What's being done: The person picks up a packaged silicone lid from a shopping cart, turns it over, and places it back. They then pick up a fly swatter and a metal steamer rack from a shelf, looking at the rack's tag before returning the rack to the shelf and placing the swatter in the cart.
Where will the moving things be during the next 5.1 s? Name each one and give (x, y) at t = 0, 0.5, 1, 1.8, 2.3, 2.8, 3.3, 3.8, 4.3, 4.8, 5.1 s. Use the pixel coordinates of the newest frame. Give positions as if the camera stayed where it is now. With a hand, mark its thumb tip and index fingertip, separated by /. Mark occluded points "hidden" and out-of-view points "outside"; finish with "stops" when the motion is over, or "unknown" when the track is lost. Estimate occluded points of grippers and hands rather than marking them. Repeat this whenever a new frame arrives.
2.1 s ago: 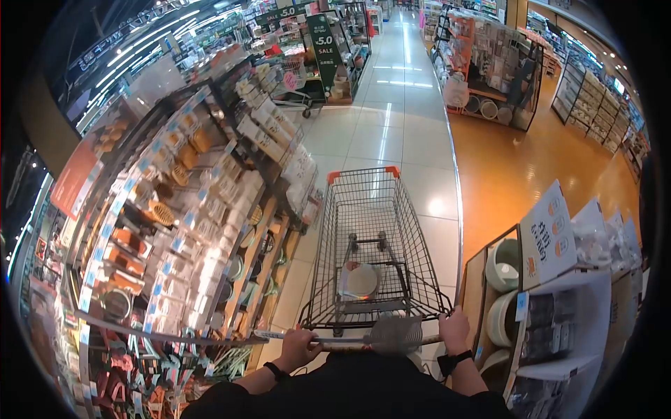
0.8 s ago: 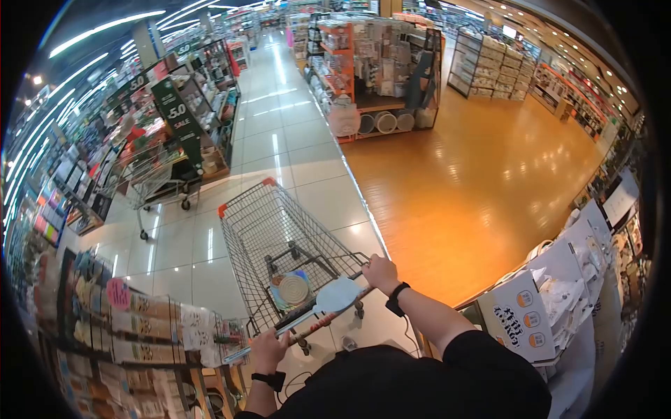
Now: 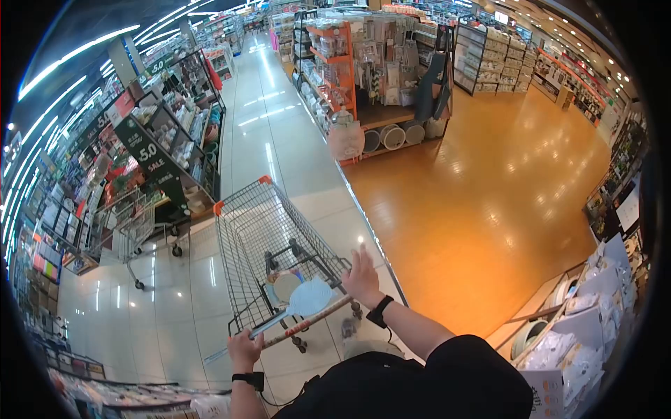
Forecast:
wire shopping cart with orange corners: (273, 255) (262, 192) (259, 152) (267, 123) (268, 115) (259, 108) (246, 105) (239, 98) (238, 86) (238, 79) (238, 76)
light blue fly swatter: (281, 315) (266, 250) (263, 198) (255, 160) (256, 156) (259, 142) (253, 121) (244, 108) (238, 100) (238, 89) (238, 84)
left hand: (261, 334)/(251, 338) (245, 264)/(237, 270) (244, 207)/(236, 212) (237, 166)/(228, 171) (238, 159)/(230, 164) (245, 148)/(238, 153) (246, 127)/(240, 133) (238, 112)/(233, 118) (232, 103)/(227, 108) (231, 92)/(226, 96) (233, 87)/(229, 90)
right hand: (347, 272)/(355, 253) (324, 208)/(330, 194) (313, 162)/(322, 153) (297, 131)/(304, 124) (296, 122)/(301, 118) (298, 112)/(301, 105) (295, 101)/(296, 94) (283, 92)/(286, 88) (270, 83)/(272, 79) (265, 79)/(268, 77) (268, 74)/(270, 71)

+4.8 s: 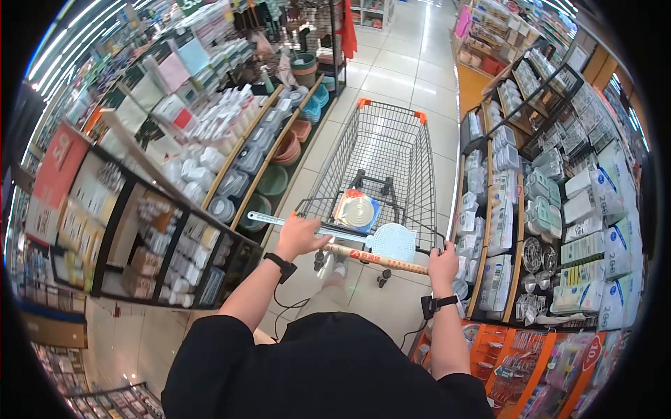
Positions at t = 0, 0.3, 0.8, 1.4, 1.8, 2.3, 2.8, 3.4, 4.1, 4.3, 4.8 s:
wire shopping cart with orange corners: (380, 178) (388, 140) (400, 100) (424, 74) (436, 62) (434, 44) (432, 32) (431, 27) (431, 28) (429, 30) (427, 34)
light blue fly swatter: (354, 236) (369, 197) (385, 136) (397, 104) (407, 83) (416, 61) (417, 46) (412, 37) (411, 39) (410, 40) (406, 47)
left hand: (331, 237)/(315, 231) (351, 197)/(334, 195) (370, 129)/(358, 130) (378, 91)/(368, 91) (392, 69)/(383, 70) (402, 51)/(395, 52) (407, 38)/(400, 38) (403, 29)/(397, 29) (401, 29)/(395, 30) (400, 30)/(394, 31) (396, 37)/(389, 38)
right hand: (438, 250)/(448, 241) (456, 214)/(465, 207) (458, 157)/(466, 157) (451, 113)/(461, 115) (457, 88)/(467, 89) (458, 70)/(466, 70) (455, 56)/(461, 58) (445, 46)/(451, 46) (443, 47)/(450, 48) (443, 49)/(450, 50) (442, 58)/(448, 60)

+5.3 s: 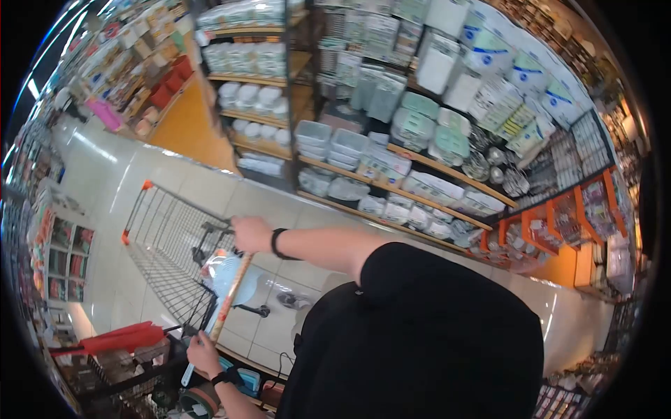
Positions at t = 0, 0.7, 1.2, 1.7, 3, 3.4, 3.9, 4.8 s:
wire shopping cart with orange corners: (183, 253) (235, 265) (279, 275) (294, 281) (310, 272) (307, 269) (317, 274) (316, 285)
light blue fly swatter: (215, 307) (318, 332) (379, 347) (386, 344) (419, 284) (417, 288) (425, 279) (500, 123)
round metal wire steamer rack with tag: (475, 168) (475, 168) (475, 168) (475, 168) (469, 163) (467, 164) (484, 152) (521, 152)
left hand: (201, 331)/(200, 339) (307, 359)/(302, 366) (368, 374)/(360, 381) (385, 375)/(379, 386) (435, 309)/(437, 320) (433, 310)/(434, 322) (441, 296)/(446, 309) (519, 167)/(507, 159)
right hand: (240, 239)/(240, 226) (359, 254)/(357, 242) (416, 270)/(417, 256) (444, 262)/(434, 250) (463, 167)/(463, 169) (466, 169)/(465, 169) (488, 153)/(488, 157) (516, 155)/(516, 161)

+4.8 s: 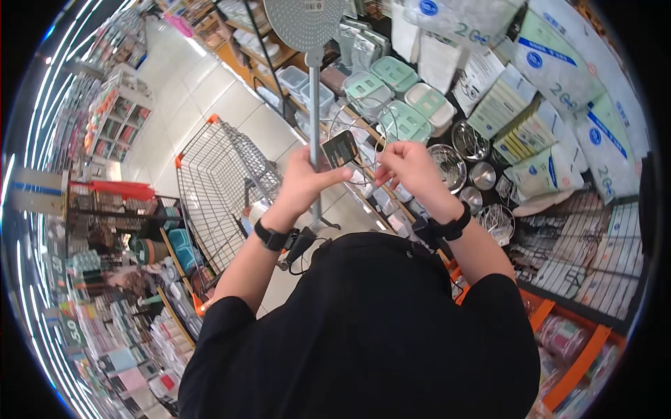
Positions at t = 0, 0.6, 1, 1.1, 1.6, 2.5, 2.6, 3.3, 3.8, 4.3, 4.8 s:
light blue fly swatter: (315, 89) (248, 110) (219, 138) (214, 142) (205, 152) (205, 138) (211, 141) (177, 184) (166, 223) (159, 236) (245, 263)
round metal wire steamer rack with tag: (362, 147) (309, 191) (272, 226) (265, 233) (256, 240) (282, 213) (293, 217) (391, 155) (443, 166) stops
left hand: (342, 168)/(338, 150) (280, 152)/(295, 165) (244, 165)/(268, 183) (239, 169)/(264, 188) (229, 175)/(252, 201) (226, 164)/(253, 170) (228, 166)/(254, 166) (208, 205)/(214, 208) (192, 234)/(195, 245) (193, 260)/(197, 272) (223, 285)/(222, 286)
right hand: (380, 154)/(382, 166) (370, 179)/(377, 190) (347, 224)/(352, 229) (342, 227)/(348, 232) (333, 235)/(339, 236) (339, 183)/(320, 180) (341, 179)/(323, 176) (413, 159)/(412, 158) (453, 179)/(452, 179) (448, 182)/(450, 184) (358, 204)/(363, 202)

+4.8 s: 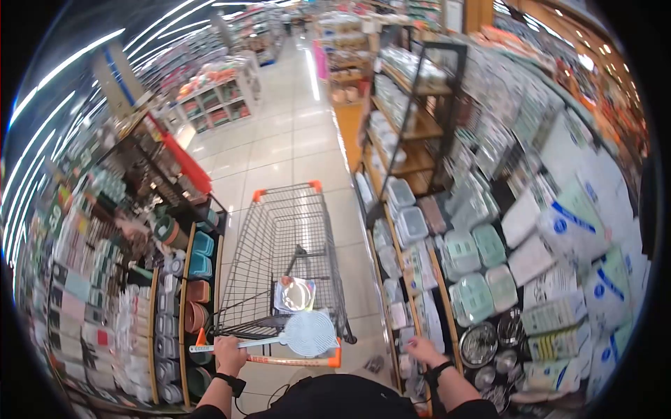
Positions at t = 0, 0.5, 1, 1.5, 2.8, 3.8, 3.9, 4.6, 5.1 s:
wire shopping cart with orange corners: (285, 267) (298, 255) (295, 215) (285, 188) (267, 147) (246, 136) (244, 135) (216, 144) (194, 145)
light blue fly swatter: (275, 340) (276, 309) (269, 247) (249, 201) (230, 127) (227, 113) (229, 113) (204, 116) (196, 117)
left hand: (241, 345)/(239, 345) (248, 324)/(243, 327) (244, 258)/(241, 261) (228, 211)/(224, 214) (227, 129)/(226, 137) (221, 119)/(220, 121) (221, 119)/(220, 122) (206, 117)/(206, 121) (194, 118)/(195, 123)
right hand: (404, 348)/(407, 347) (342, 328)/(344, 330) (330, 243)/(336, 240) (315, 189)/(319, 186) (283, 117)/(288, 116) (262, 100)/(264, 99) (260, 99)/(262, 98) (235, 98)/(237, 99) (217, 101)/(218, 102)

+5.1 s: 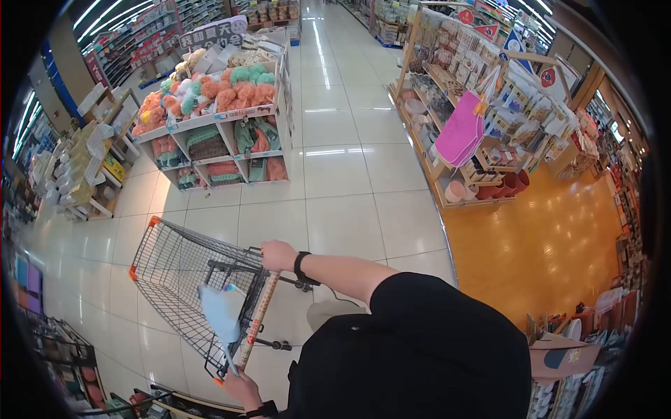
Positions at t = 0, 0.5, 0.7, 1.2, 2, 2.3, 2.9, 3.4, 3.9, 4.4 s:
wire shopping cart with orange corners: (197, 291) (155, 264) (140, 260) (115, 264) (83, 275) (77, 276) (73, 273) (67, 275) stops
light blue fly swatter: (225, 340) (160, 332) (154, 322) (119, 317) (85, 302) (91, 325) (75, 308) (69, 308) (63, 323) (60, 320)
left hand: (232, 365)/(235, 370) (184, 341)/(194, 350) (166, 333)/(170, 338) (134, 323)/(140, 328) (84, 305)/(94, 304) (86, 318)/(97, 319) (70, 312)/(75, 314) (66, 312)/(69, 313) (61, 316)/(64, 316) (59, 315)/(61, 314)
right hand: (266, 259)/(268, 255) (205, 238)/(204, 232) (184, 239)/(183, 231) (148, 237)/(151, 235) (121, 225)/(121, 223) (108, 229)/(108, 226) (87, 237)/(88, 235) (77, 238)/(79, 236) (74, 236)/(75, 235) (70, 239)/(70, 238)

